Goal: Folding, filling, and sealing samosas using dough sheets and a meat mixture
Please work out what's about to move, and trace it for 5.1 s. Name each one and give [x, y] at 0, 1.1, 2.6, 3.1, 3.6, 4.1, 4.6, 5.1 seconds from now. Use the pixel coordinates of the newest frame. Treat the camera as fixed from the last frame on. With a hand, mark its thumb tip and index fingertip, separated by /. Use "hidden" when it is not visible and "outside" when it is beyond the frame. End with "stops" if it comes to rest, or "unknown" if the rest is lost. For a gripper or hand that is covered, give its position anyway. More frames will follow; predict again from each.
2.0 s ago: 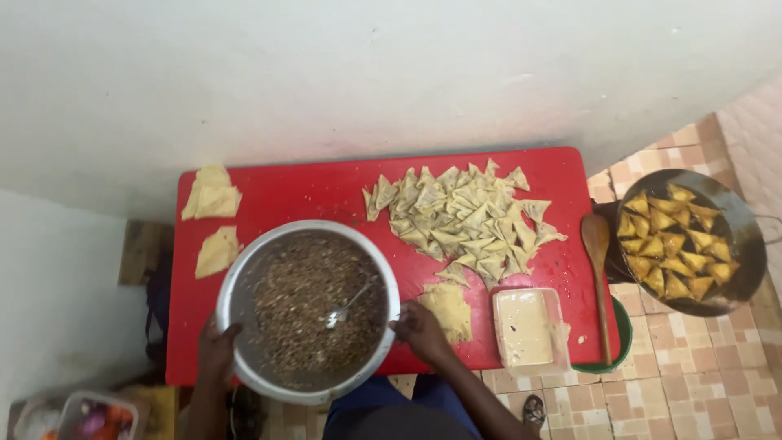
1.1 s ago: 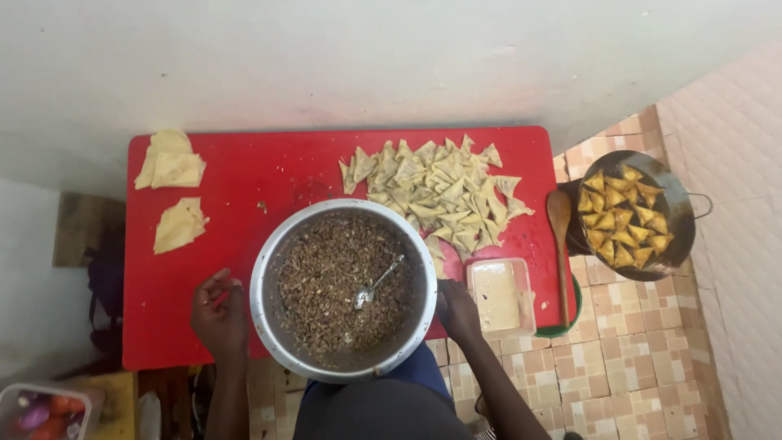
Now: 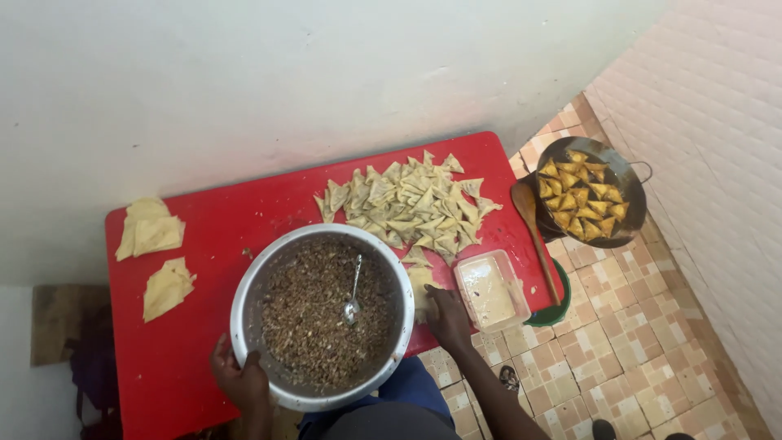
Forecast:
large metal bowl of minced meat: [321, 317] [330, 298] [319, 307] stops
metal spoon: [354, 291] [354, 291] hidden hidden hidden hidden hidden [337, 310]
samosa dough wrapper: [423, 291] [422, 280] [354, 283] [302, 314] [296, 311] [187, 324] [221, 331] [263, 316]
left hand: [258, 353]/[222, 336] [271, 301]/[253, 286] [361, 282]/[352, 251] [343, 309]/[343, 264] [341, 325]/[320, 257] [273, 323]/[229, 282] [279, 346]/[236, 303] [304, 333]/[271, 284]
right hand: [431, 310]/[426, 286] [426, 303]/[415, 280] [377, 271]/[374, 247] [340, 265]/[332, 256] [331, 247]/[334, 242] [356, 285]/[355, 279] [368, 333]/[367, 329] [351, 313]/[352, 315]

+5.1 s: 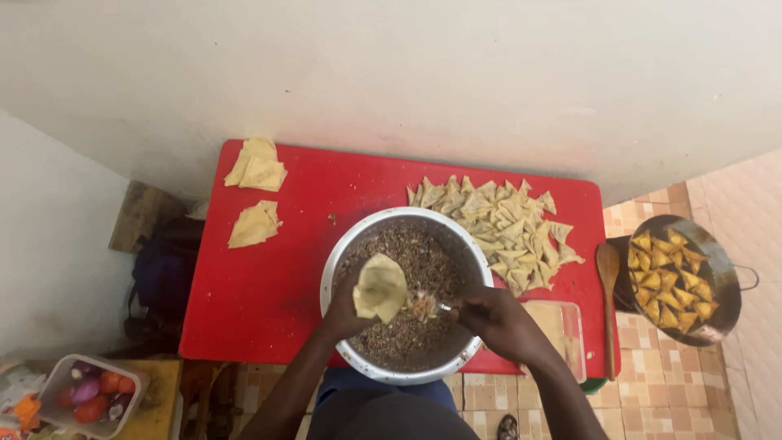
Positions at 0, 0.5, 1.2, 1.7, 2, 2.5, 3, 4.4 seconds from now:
metal spoon: [437, 307] [447, 280] hidden hidden hidden hidden hidden hidden
samosa dough wrapper: [380, 288] [402, 298] [395, 292] [410, 291] [435, 301] [439, 304] [436, 307] [483, 286]
left hand: [387, 315]/[369, 258] [406, 323]/[393, 265] [420, 315]/[410, 289] [426, 308]/[427, 294] [449, 333]/[455, 307] [457, 327]/[461, 310] [454, 325]/[462, 310] [493, 294]/[497, 279]
right hand: [451, 315]/[449, 317] [458, 296]/[453, 303] [433, 308]/[418, 299] [435, 298]/[424, 290] [455, 294]/[458, 275] [457, 329]/[455, 292] [456, 318]/[453, 296] [583, 359]/[586, 349]

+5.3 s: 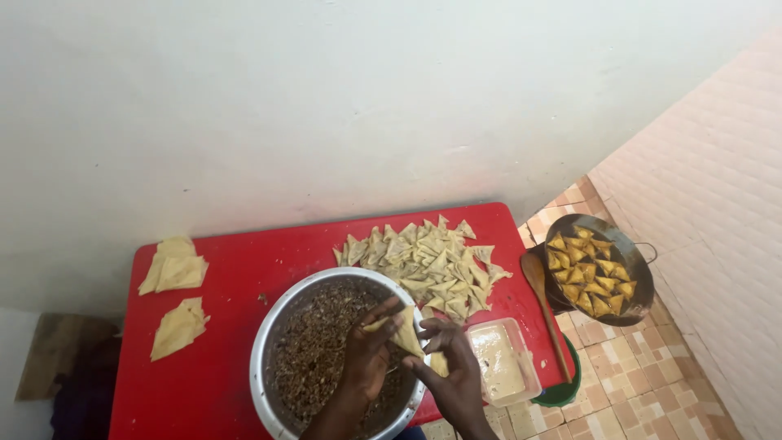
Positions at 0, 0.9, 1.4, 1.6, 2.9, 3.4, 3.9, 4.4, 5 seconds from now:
samosa dough wrapper: [400, 329] [504, 261] [494, 255] stops
samosa dough wrapper: [440, 353] [440, 353] [440, 353] [434, 338] [368, 312] [366, 309] [422, 313] [434, 301] [427, 311]
left hand: [400, 320]/[397, 301] [511, 268]/[513, 255] [429, 278]/[430, 266] [373, 323]/[374, 318] [367, 327]/[359, 306] [363, 326]/[356, 309] [418, 325]/[410, 314] [429, 307]/[421, 305] [420, 319]/[409, 303]
right hand: [406, 359]/[426, 354] [541, 361]/[550, 340] [456, 352]/[453, 335] [431, 363]/[424, 340] [377, 321]/[382, 301] [371, 323]/[386, 298] [435, 314]/[441, 308] [444, 307]/[449, 300] [438, 310]/[443, 297]

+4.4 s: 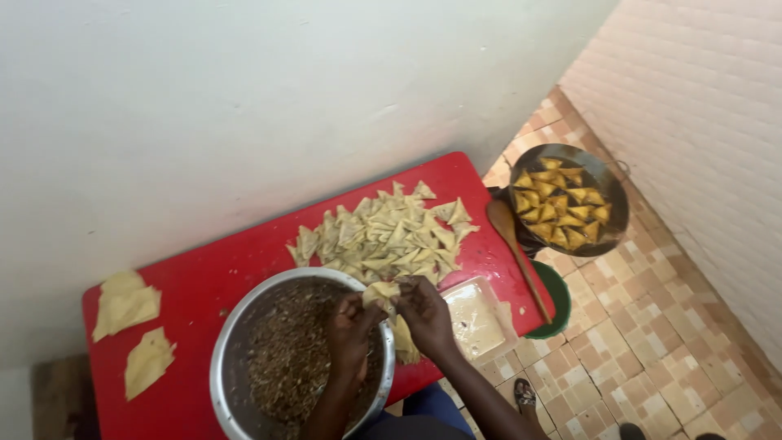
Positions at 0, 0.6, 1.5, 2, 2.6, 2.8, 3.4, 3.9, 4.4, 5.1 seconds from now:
metal spoon: [357, 366] [357, 366] [357, 366] [357, 366] [357, 366] [357, 366] hidden hidden [293, 352] hidden
samosa dough wrapper: [381, 295] [367, 312] [364, 320] [354, 320] [298, 385] [277, 393] [222, 389] [144, 423] [226, 388] [249, 395]
left hand: [378, 301]/[371, 299] [370, 316]/[356, 302] [365, 323]/[352, 310] [364, 326]/[354, 297] [360, 327]/[371, 316] [334, 342]/[344, 327] [248, 385]/[254, 334] [212, 409]/[219, 367] [280, 388]/[255, 340] [315, 395]/[310, 351]
right hand: [392, 298]/[398, 290] [382, 308]/[385, 293] [381, 317]/[382, 296] [378, 307]/[363, 279] [328, 330]/[313, 316] [316, 332]/[308, 316] [344, 364]/[351, 364] [357, 388]/[356, 386] [300, 364]/[311, 369] [278, 353]/[272, 326]

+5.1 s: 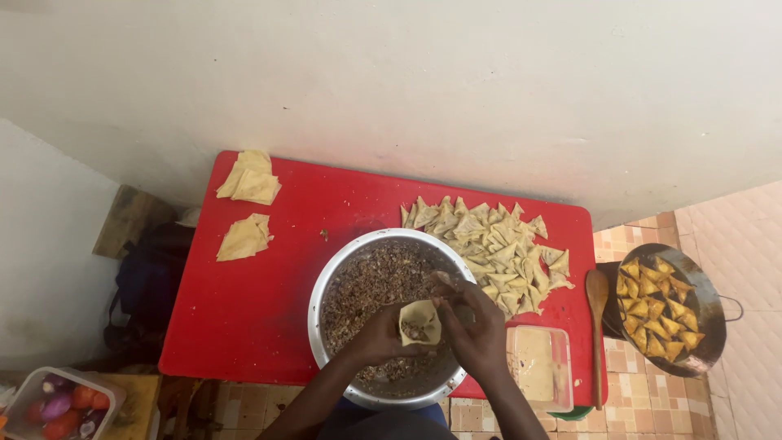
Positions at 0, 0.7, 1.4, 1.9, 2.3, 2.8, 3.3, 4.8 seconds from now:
samosa dough wrapper: [419, 324] [414, 317] [457, 339] [478, 328] [486, 325] [483, 355] [482, 343] [557, 320]
left hand: [430, 353]/[428, 312] [430, 336]/[429, 330] [455, 315]/[465, 321] [477, 331]/[479, 321] [494, 338]/[497, 326] [489, 377]/[495, 344] [475, 352]/[474, 328] [563, 337]/[561, 322]
right hand: [436, 301]/[438, 275] [432, 342]/[414, 291] [459, 342]/[466, 320] [528, 408]/[539, 392] [516, 394]/[519, 390] [562, 382]/[572, 357] [498, 366]/[508, 354] [585, 381]/[596, 367]

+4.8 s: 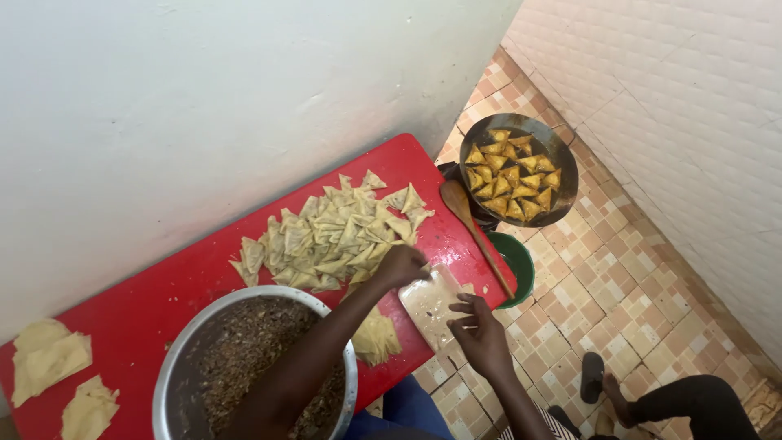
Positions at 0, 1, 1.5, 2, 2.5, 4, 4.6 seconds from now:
samosa dough wrapper: [423, 266] [432, 245] stops
samosa dough wrapper: [375, 336] [367, 322] [321, 358] [294, 405] [324, 376] [230, 423] [220, 428]
left hand: [433, 280]/[428, 265] [277, 357]/[282, 348] [315, 378]/[323, 335] [282, 377]/[275, 362] [312, 379]/[313, 369] [234, 405]/[198, 382] outside/[205, 397]
right hand: [451, 322]/[458, 298] [372, 346]/[365, 329] [343, 363]/[345, 350] [296, 363]/[298, 342] [304, 367]/[303, 347] [219, 425]/[229, 417] [190, 383]/[196, 374]

